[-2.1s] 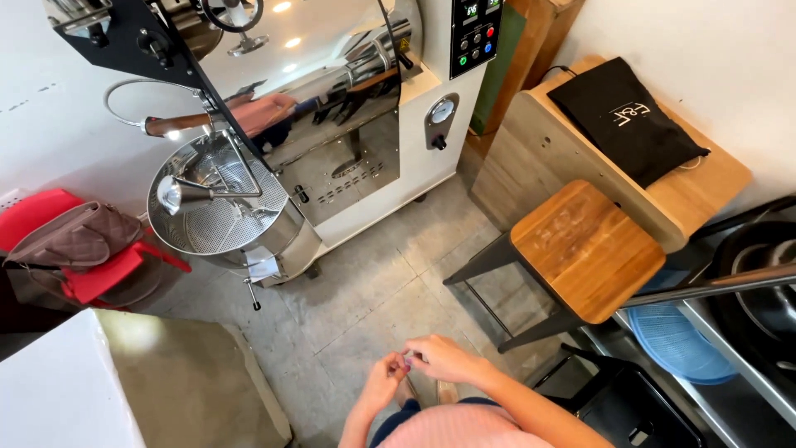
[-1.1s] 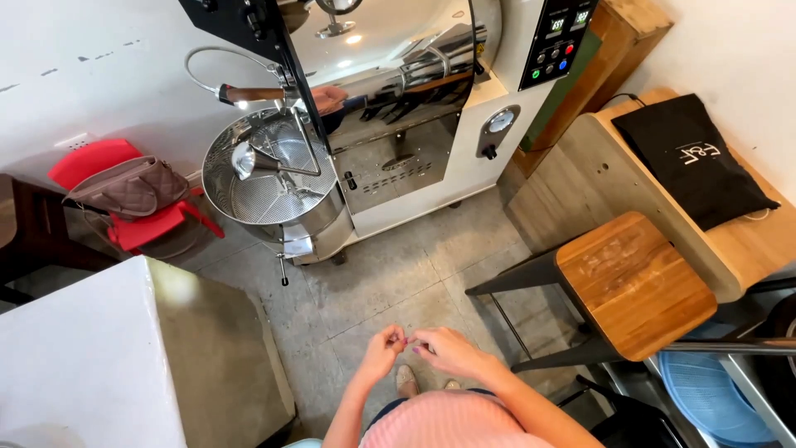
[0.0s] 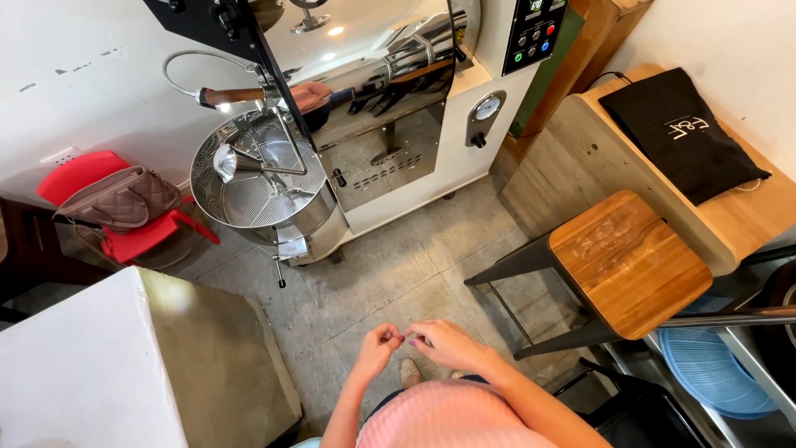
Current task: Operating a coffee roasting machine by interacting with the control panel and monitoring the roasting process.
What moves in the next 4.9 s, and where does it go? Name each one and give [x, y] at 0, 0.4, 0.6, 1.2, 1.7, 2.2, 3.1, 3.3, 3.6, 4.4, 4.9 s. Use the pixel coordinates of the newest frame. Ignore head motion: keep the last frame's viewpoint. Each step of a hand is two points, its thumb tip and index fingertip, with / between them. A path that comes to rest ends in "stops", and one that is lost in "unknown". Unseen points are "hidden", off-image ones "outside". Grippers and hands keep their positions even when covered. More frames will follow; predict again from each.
chrome handwheel: [308, 3] [308, 3] [308, 3] [308, 3] [308, 3] [308, 3] outside outside outside outside outside
left hand: [402, 337]/[398, 341] [401, 342]/[399, 345] [400, 344]/[397, 347] [387, 345]/[383, 348] [372, 273]/[368, 275] [363, 167]/[360, 170] [319, 57]/[308, 39] [318, 57]/[312, 41] [320, 58]/[320, 52] [324, 61]/[330, 55] [313, 78]/[317, 78]
right hand: [411, 341]/[405, 339] [410, 344]/[404, 341] [407, 344]/[403, 341] [393, 346]/[388, 344] [376, 259]/[369, 259] [365, 133]/[357, 130] outside outside outside [319, 26]/outside [335, 84]/[334, 82]

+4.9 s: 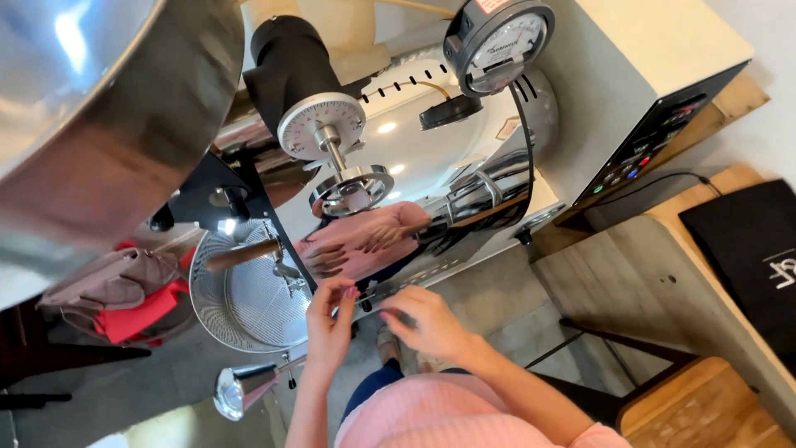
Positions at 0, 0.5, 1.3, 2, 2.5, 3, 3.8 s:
left hand: [350, 291]/[355, 288] [266, 348]/[271, 341] [225, 397]/[223, 395] [229, 399]/[226, 399] [233, 395]/[227, 393] [168, 441]/[156, 428] outside
right hand: [382, 314]/[381, 310] [328, 362]/[320, 358] [236, 379]/[223, 361] [227, 384]/[218, 367] [227, 382]/[216, 365] outside outside

